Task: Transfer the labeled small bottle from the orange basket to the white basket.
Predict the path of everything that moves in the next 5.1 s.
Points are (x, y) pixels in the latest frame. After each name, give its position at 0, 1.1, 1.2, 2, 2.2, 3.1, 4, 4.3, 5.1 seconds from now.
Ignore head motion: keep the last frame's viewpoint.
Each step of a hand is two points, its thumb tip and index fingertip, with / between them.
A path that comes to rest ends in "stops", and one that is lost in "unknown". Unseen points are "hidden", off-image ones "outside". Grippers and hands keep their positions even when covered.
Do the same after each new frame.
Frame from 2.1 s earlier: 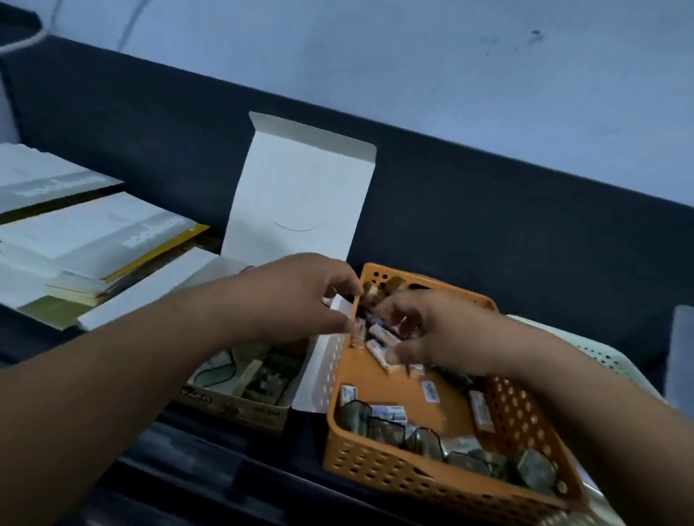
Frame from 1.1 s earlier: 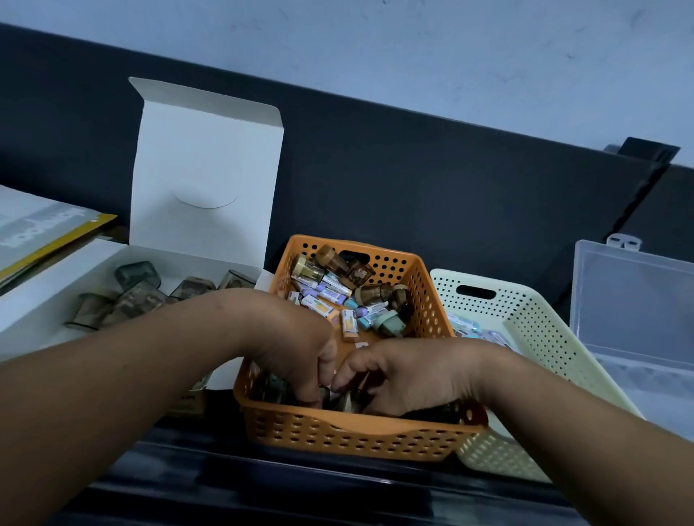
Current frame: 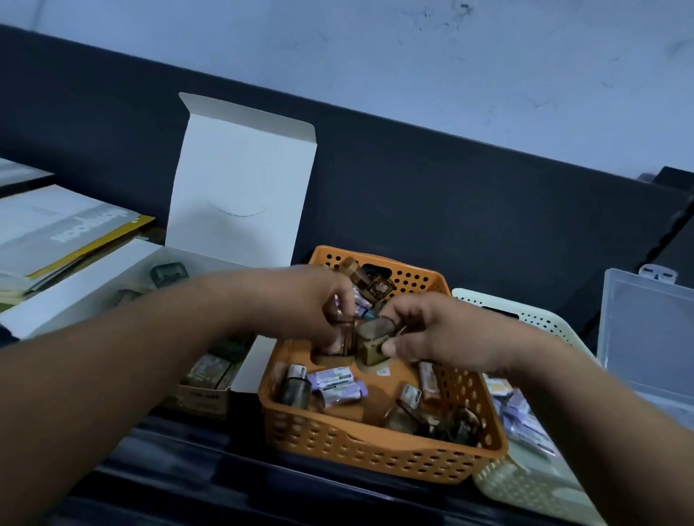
brown translucent sharpener: (337, 343) (237, 317) stops
olive-capped translucent sharpener: (374, 339) (191, 307) stops
cream-capped translucent sharpener: (403, 420) (403, 420) (403, 420) (458, 352) (481, 351) (338, 284) hidden hidden hidden
gray-green translucent sharpener: (460, 425) (460, 425) (460, 425) (460, 425) (462, 426) (292, 287) hidden hidden hidden
mint-capped translucent sharpener: (294, 392) (294, 392) (294, 392) (294, 392) (294, 392) (294, 392) (294, 392) (296, 394) (456, 324)
left hand: (341, 349)/(357, 320) (261, 281)/(271, 251) (306, 305)/(318, 278) (402, 402)/(417, 375) (451, 433)/(459, 411) (289, 280)/(299, 286) (265, 280)/(279, 244) (298, 333)/(319, 294) (438, 413)/(453, 377)
right hand: (380, 348)/(379, 340) (314, 305)/(311, 290) (357, 346)/(341, 327) (474, 372)/(447, 340) (494, 373)/(471, 338) (352, 302)/(335, 272) (313, 319)/(304, 300) (324, 403)/(276, 382) (463, 331)/(466, 318)

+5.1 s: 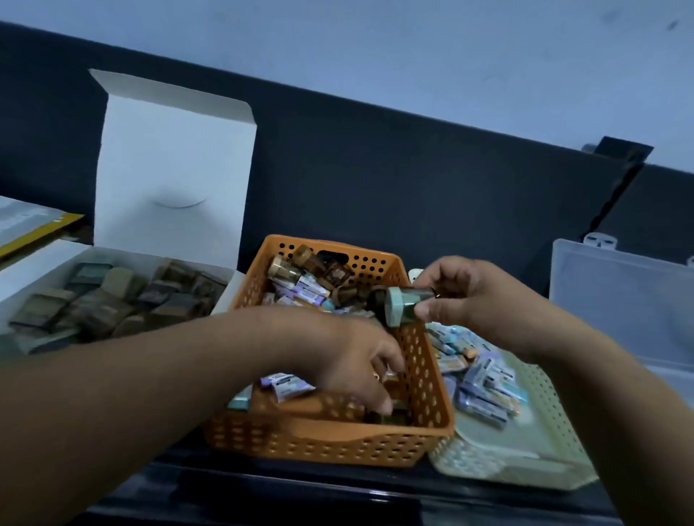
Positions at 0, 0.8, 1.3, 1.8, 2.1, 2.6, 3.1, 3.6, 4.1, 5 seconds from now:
mint-capped translucent sharpener: (407, 306) (373, 276) (182, 259) (155, 280) (139, 292) stops
beige translucent sharpener: (388, 413) (346, 356) (85, 260) hidden hidden hidden hidden hidden hidden hidden
pair of purple labeled erasers: (287, 385) (287, 385) (287, 385) (287, 385) (287, 385) (292, 362) (447, 285) hidden hidden hidden
teal labeled eraser: (241, 398) (241, 398) (241, 398) (241, 398) (241, 398) (241, 398) (241, 398) (241, 398) (246, 387) (331, 370)
orange labeled eraser: (356, 391) (356, 391) (356, 391) (356, 391) (356, 391) (356, 391) (356, 391) (356, 391) (356, 391) (338, 390)
left hand: (391, 398)/(408, 359) (332, 381)/(354, 339) (81, 283)/(67, 242) (215, 275)/(213, 221) (276, 318)/(273, 280) (272, 310)/(277, 274) (273, 314)/(276, 276) (271, 309)/(263, 258) (270, 309)/(266, 270) (276, 307)/(267, 260)
right hand: (413, 313)/(416, 299) (378, 278)/(382, 270) (173, 266)/(187, 250) (256, 293)/(255, 272) (298, 388)/(276, 347) (293, 378)/(293, 362) (432, 302)/(452, 309) (380, 300)/(384, 270) (280, 391)/(233, 375) (339, 403)/(329, 363)

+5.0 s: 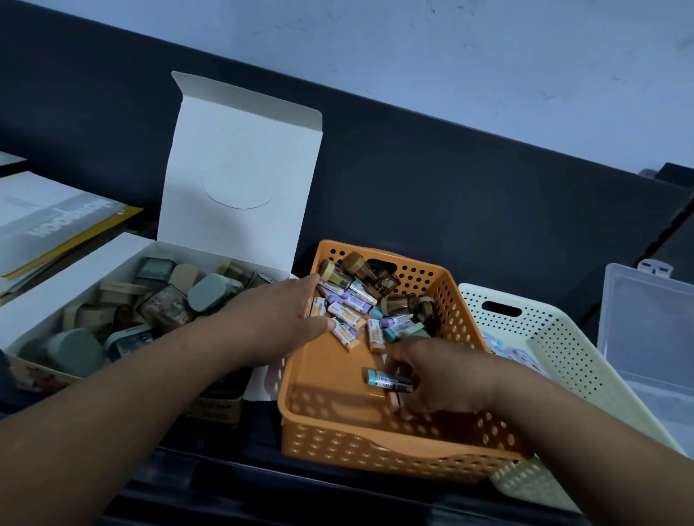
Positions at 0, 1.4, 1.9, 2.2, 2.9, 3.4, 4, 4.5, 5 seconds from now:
bunch of orange labeled erasers: (346, 325) (346, 325) (338, 317) (341, 321) (379, 313) (519, 321) hidden hidden hidden
right hand: (396, 414)/(383, 373) (461, 302)/(463, 270) (331, 337)/(350, 315) (345, 331)/(342, 317) (381, 320)/(377, 308) (522, 332)/(519, 320) (417, 302)/(414, 283) (338, 340)/(342, 295) (360, 325)/(343, 310)

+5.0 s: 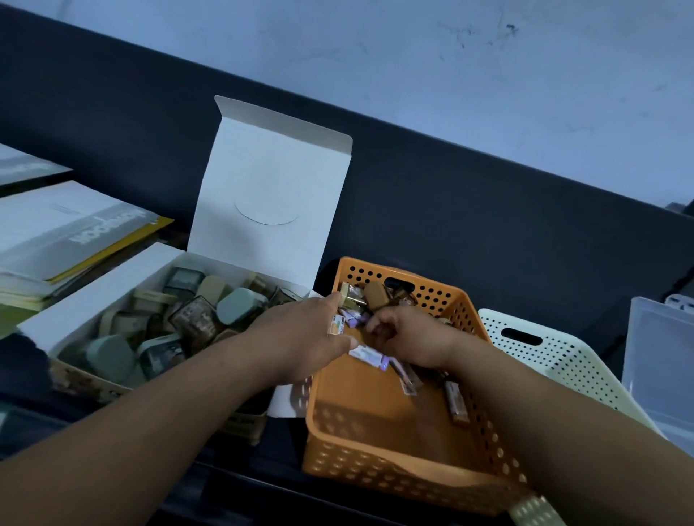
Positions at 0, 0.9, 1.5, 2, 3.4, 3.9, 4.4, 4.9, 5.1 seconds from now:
purple labeled eraser: (369, 357) (366, 366) (420, 397) (416, 365) hidden hidden hidden hidden hidden
brown translucent sharpener: hidden hidden (385, 338) (385, 338) (401, 319) (315, 274) (182, 281) hidden hidden
mint-capped translucent sharpener: hidden hidden hidden hidden (424, 354) (388, 292) (261, 274) hidden hidden
left hand: (361, 336)/(347, 283) (361, 336)/(349, 284) (362, 336)/(350, 289) (362, 336)/(353, 291) (396, 335)/(412, 326) (323, 296)/(329, 276) (201, 264)/(198, 259) (221, 290)/(215, 268) (197, 281)/(203, 258)
right hand: (379, 345)/(361, 328) (357, 387)/(356, 364) (423, 416)/(426, 400) (417, 389)/(411, 375) (429, 371)/(419, 341) (391, 303)/(375, 283) (245, 292)/(247, 263) (218, 332)/(237, 266) (201, 329)/(222, 270)

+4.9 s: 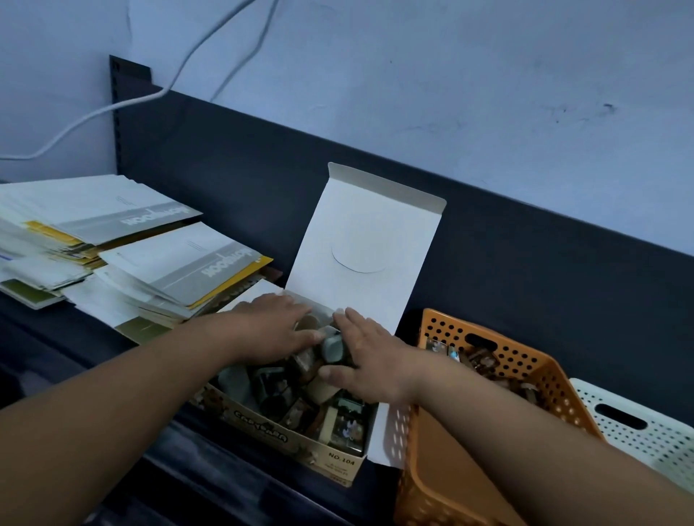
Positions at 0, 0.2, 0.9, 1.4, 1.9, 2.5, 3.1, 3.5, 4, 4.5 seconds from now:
amber translucent sharpener: hidden hidden hidden hidden (487, 351) (497, 353) (391, 293) (316, 302) (316, 307) (316, 311)
tan-capped translucent sharpener: hidden hidden hidden hidden (496, 385) (581, 386) (444, 317) (362, 321) hidden hidden
cream-capped clear sharpener: (446, 355) (446, 355) (446, 355) (446, 355) (446, 355) (446, 355) (446, 355) (441, 354) (436, 354) (431, 353)
left hand: (324, 331)/(314, 308) (304, 320)/(304, 298) (315, 304)/(326, 279) (449, 342)/(452, 324) (483, 356)/(493, 331) (493, 358)/(501, 349) (395, 281)/(400, 277) (322, 288)/(322, 278) (369, 291)/(366, 272) (431, 343)/(422, 314)
right hand: (319, 369)/(334, 309) (306, 365)/(321, 311) (328, 346)/(348, 296) (507, 378)/(501, 343) (509, 397)/(490, 378) (581, 404)/(572, 368) (447, 337)/(439, 308) (363, 338)/(358, 309) (396, 332)/(396, 294) (424, 367)/(423, 337)

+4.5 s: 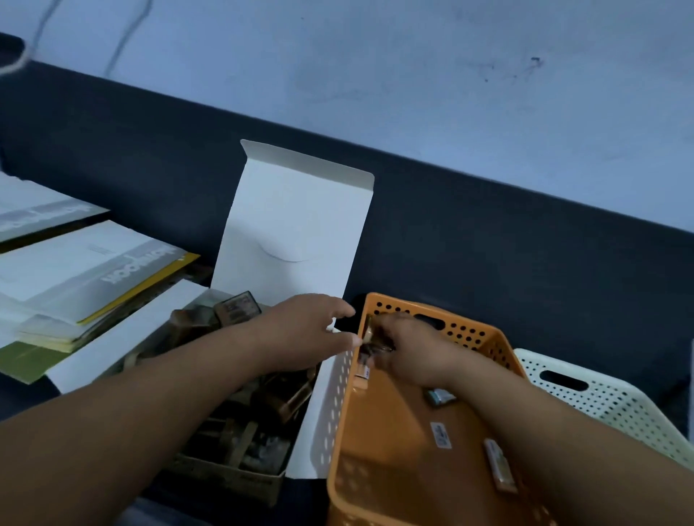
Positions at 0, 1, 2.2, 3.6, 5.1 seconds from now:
cream-capped clear sharpener: (375, 341) (275, 311) hidden hidden hidden
teal labeled eraser: (440, 397) (440, 397) (440, 397) (440, 397) (559, 381)
left hand: (363, 333)/(358, 301) (245, 346)/(243, 295) (493, 400)/(489, 342) (331, 334)/(325, 281) (408, 372)/(392, 322)
right hand: (365, 357)/(365, 324) (274, 323)/(260, 297) (544, 391)/(543, 341) (432, 384)/(418, 334) (550, 401)/(553, 377)

